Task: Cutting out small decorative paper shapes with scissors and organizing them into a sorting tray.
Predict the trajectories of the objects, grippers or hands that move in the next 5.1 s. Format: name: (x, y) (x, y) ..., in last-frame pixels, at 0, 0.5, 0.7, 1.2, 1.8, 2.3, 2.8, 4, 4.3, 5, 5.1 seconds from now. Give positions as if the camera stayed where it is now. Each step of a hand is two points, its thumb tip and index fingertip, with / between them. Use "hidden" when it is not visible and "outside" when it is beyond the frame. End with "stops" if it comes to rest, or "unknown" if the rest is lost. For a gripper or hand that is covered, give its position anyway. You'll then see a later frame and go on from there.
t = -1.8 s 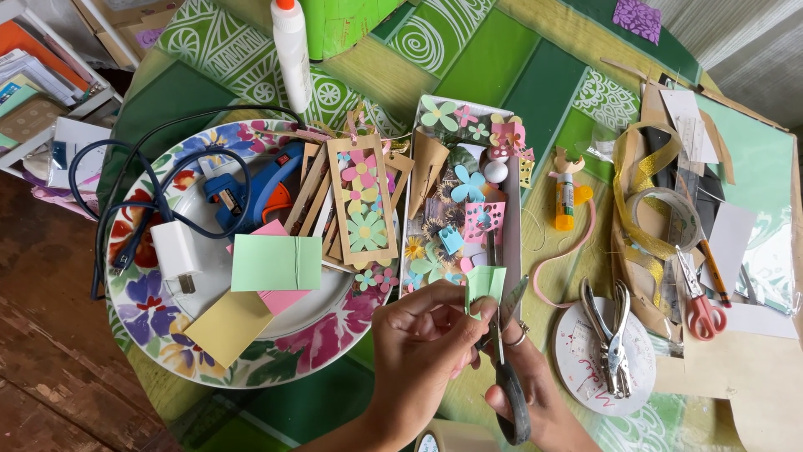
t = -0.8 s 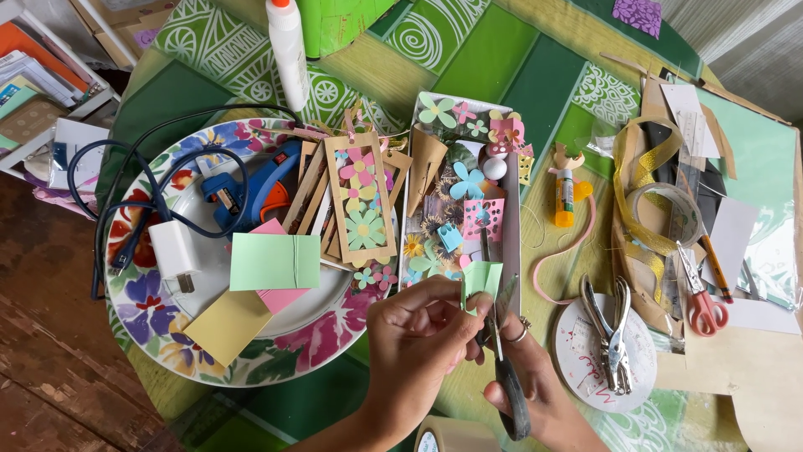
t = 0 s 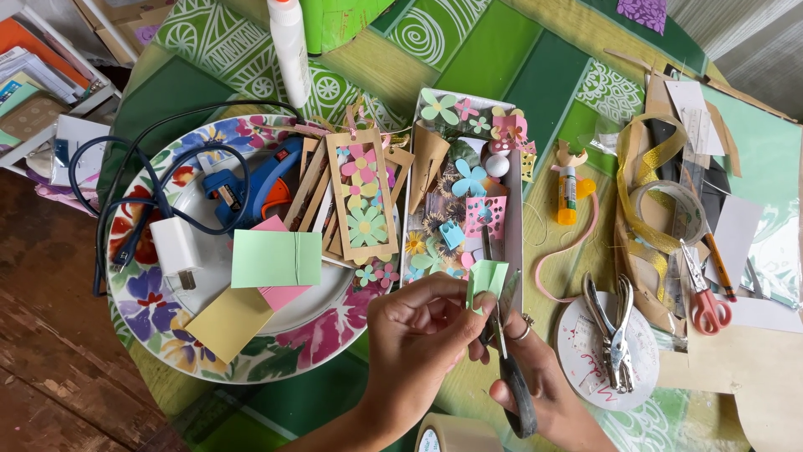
small folded green paper: (487, 280) (486, 281) (487, 282) (490, 284) (496, 288) (495, 296) (506, 287) (507, 289) stops
left hand: (490, 309)/(490, 307) (489, 312)/(488, 307) (490, 313)/(484, 307) (493, 316)/(490, 307) (490, 321)/(499, 307) (485, 325)/(494, 327) (493, 314)/(501, 299) (501, 314)/(496, 304) (494, 313)/(501, 300) (493, 312)/(498, 324) (498, 311)/(495, 323)
right hand: (499, 388)/(469, 306) (494, 385)/(471, 310) (496, 386)/(472, 319) (497, 388)/(477, 311) (506, 394)/(488, 302) (518, 403)/(478, 340) (501, 384)/(481, 299) (496, 376)/(491, 286) (506, 381)/(476, 300) (524, 389)/(483, 327) (525, 391)/(477, 321)

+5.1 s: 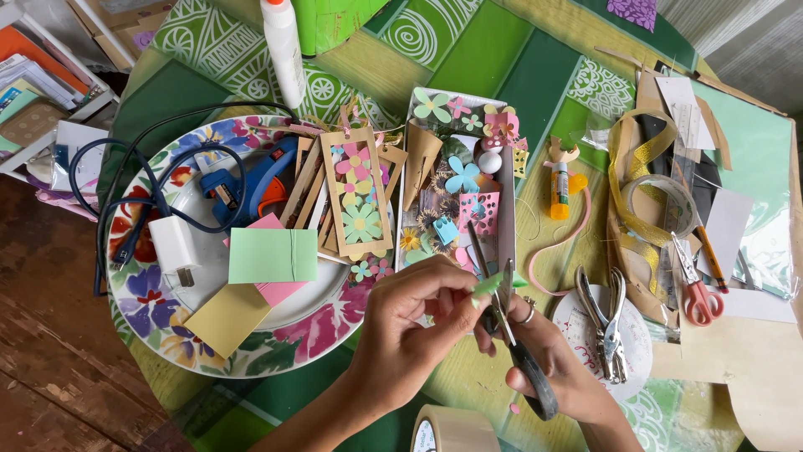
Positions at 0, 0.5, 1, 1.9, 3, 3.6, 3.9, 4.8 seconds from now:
black-handled scissors: (507, 329) (479, 317) (497, 325) (499, 321) (498, 315) (500, 319) (505, 321) (496, 317)
small folded green paper: (494, 284) (461, 231) (438, 215) (489, 258) (510, 268) (512, 274) (511, 287) (513, 291)
left hand: (486, 299)/(484, 311) (433, 253)/(439, 255) (420, 241)/(423, 253) (468, 279)/(465, 290) (478, 281)/(485, 279) (484, 285)/(487, 291) (483, 287)/(483, 292) (484, 286)/(486, 285)
right hand: (515, 378)/(470, 313) (483, 361)/(467, 324) (526, 374)/(475, 345) (502, 355)/(468, 317) (498, 358)/(470, 308) (500, 359)/(468, 289) (505, 360)/(486, 325) (493, 355)/(462, 301)

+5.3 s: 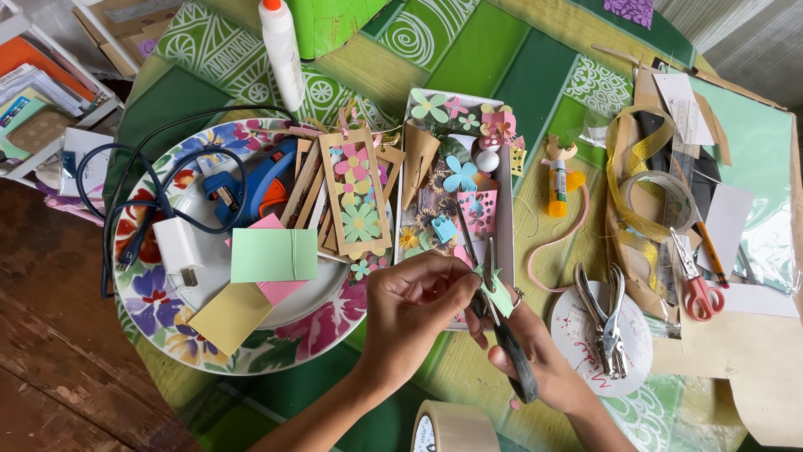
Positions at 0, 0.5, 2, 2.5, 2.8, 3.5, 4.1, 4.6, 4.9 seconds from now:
left hand: (479, 284)/(481, 289) (475, 293)/(479, 294) (477, 288)/(484, 285) (477, 282)/(480, 284) (476, 282)/(476, 289) (471, 291)/(472, 306) stops
right hand: (495, 352)/(465, 295) (510, 360)/(477, 317) (506, 355)/(477, 310) (489, 349)/(468, 290) (494, 351)/(472, 310) (503, 358)/(483, 304) (500, 355)/(479, 307) (502, 354)/(483, 300) (506, 356)/(491, 299)

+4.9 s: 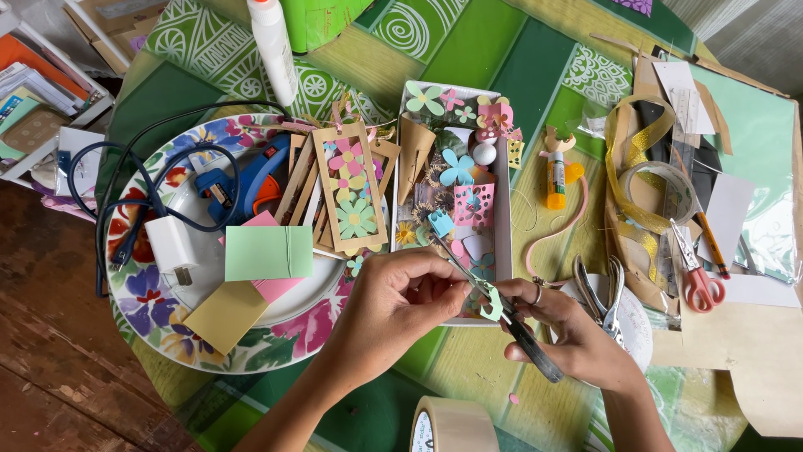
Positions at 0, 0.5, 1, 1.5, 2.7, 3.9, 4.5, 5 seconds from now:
black-handled scissors: (507, 315) (499, 306) (550, 234) (545, 230) stops
small folded green paper: (492, 303) (494, 289) (547, 217) stops
tiny green paper flower cutout: hidden (468, 281) (481, 283) (501, 292) (514, 304) (521, 303) stops
left hand: (468, 289)/(466, 303) (467, 282)/(468, 297) (477, 289)/(476, 294) (496, 300)/(495, 307) (511, 314)/(520, 311) (518, 317)/(519, 303) (520, 315)/(526, 302) (517, 313)/(528, 301)
right hand: (505, 352)/(489, 294) (496, 341)/(483, 297) (548, 265)/(564, 233) (543, 289)/(531, 279) (522, 321)/(518, 307) (532, 305)/(524, 307) stops

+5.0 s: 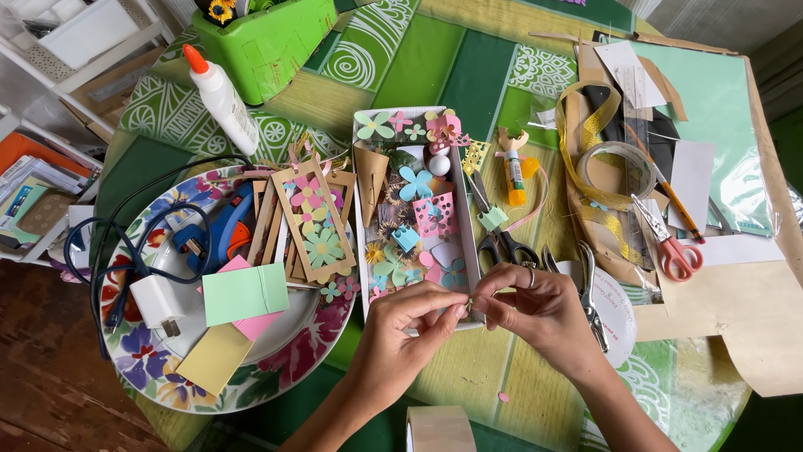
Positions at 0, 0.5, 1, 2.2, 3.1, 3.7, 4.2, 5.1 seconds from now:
tiny green paper flower cutout: (469, 303) (468, 303) (467, 299) (471, 304) (460, 296) (434, 305) hidden hidden
left hand: (461, 313)/(472, 300) (463, 313)/(459, 307) (453, 309)/(468, 309) (466, 317)/(468, 318) (455, 306)/(463, 306) (409, 272)/(416, 268) (423, 276)/(428, 272) (396, 258)/(398, 251)
right hand: (479, 303)/(475, 303) (463, 327)/(462, 313) (478, 308)/(472, 311) (481, 303)/(477, 308) (467, 310)/(466, 306) (442, 308)/(436, 303) (430, 305)/(433, 301) (505, 234)/(493, 233)

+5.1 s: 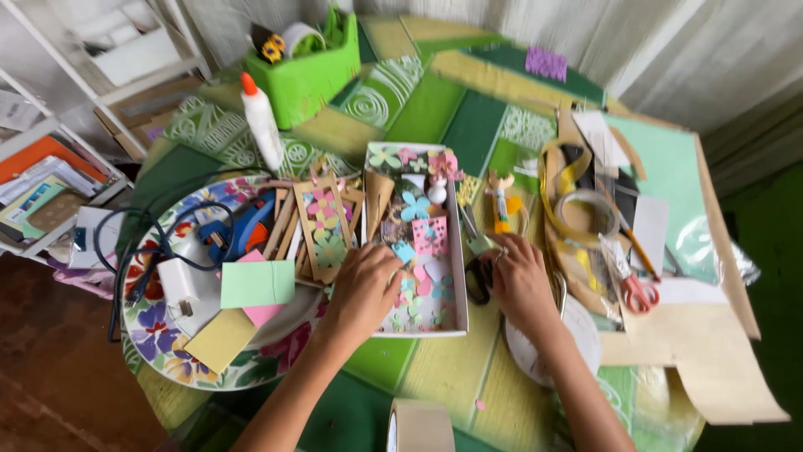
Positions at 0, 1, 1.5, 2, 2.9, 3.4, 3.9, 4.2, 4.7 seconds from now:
small folded green paper: (482, 245) (460, 276) (449, 284) (473, 278) (450, 280) (457, 281) (453, 281) (455, 289) (434, 301)
left hand: (398, 274)/(400, 270) (446, 297)/(452, 292) (451, 302)/(456, 288) (441, 290)/(439, 274) (448, 298)/(450, 304) (443, 290)/(444, 311) (435, 285)/(440, 288) (436, 284)/(440, 280) (432, 278)/(439, 279)
right hand: (495, 263)/(485, 261) (468, 285)/(469, 276) (453, 305)/(450, 290) (479, 286)/(474, 272) (467, 280)/(462, 281) (473, 277)/(469, 276) (462, 292)/(464, 277) (466, 288)/(461, 285) (449, 318)/(450, 306)

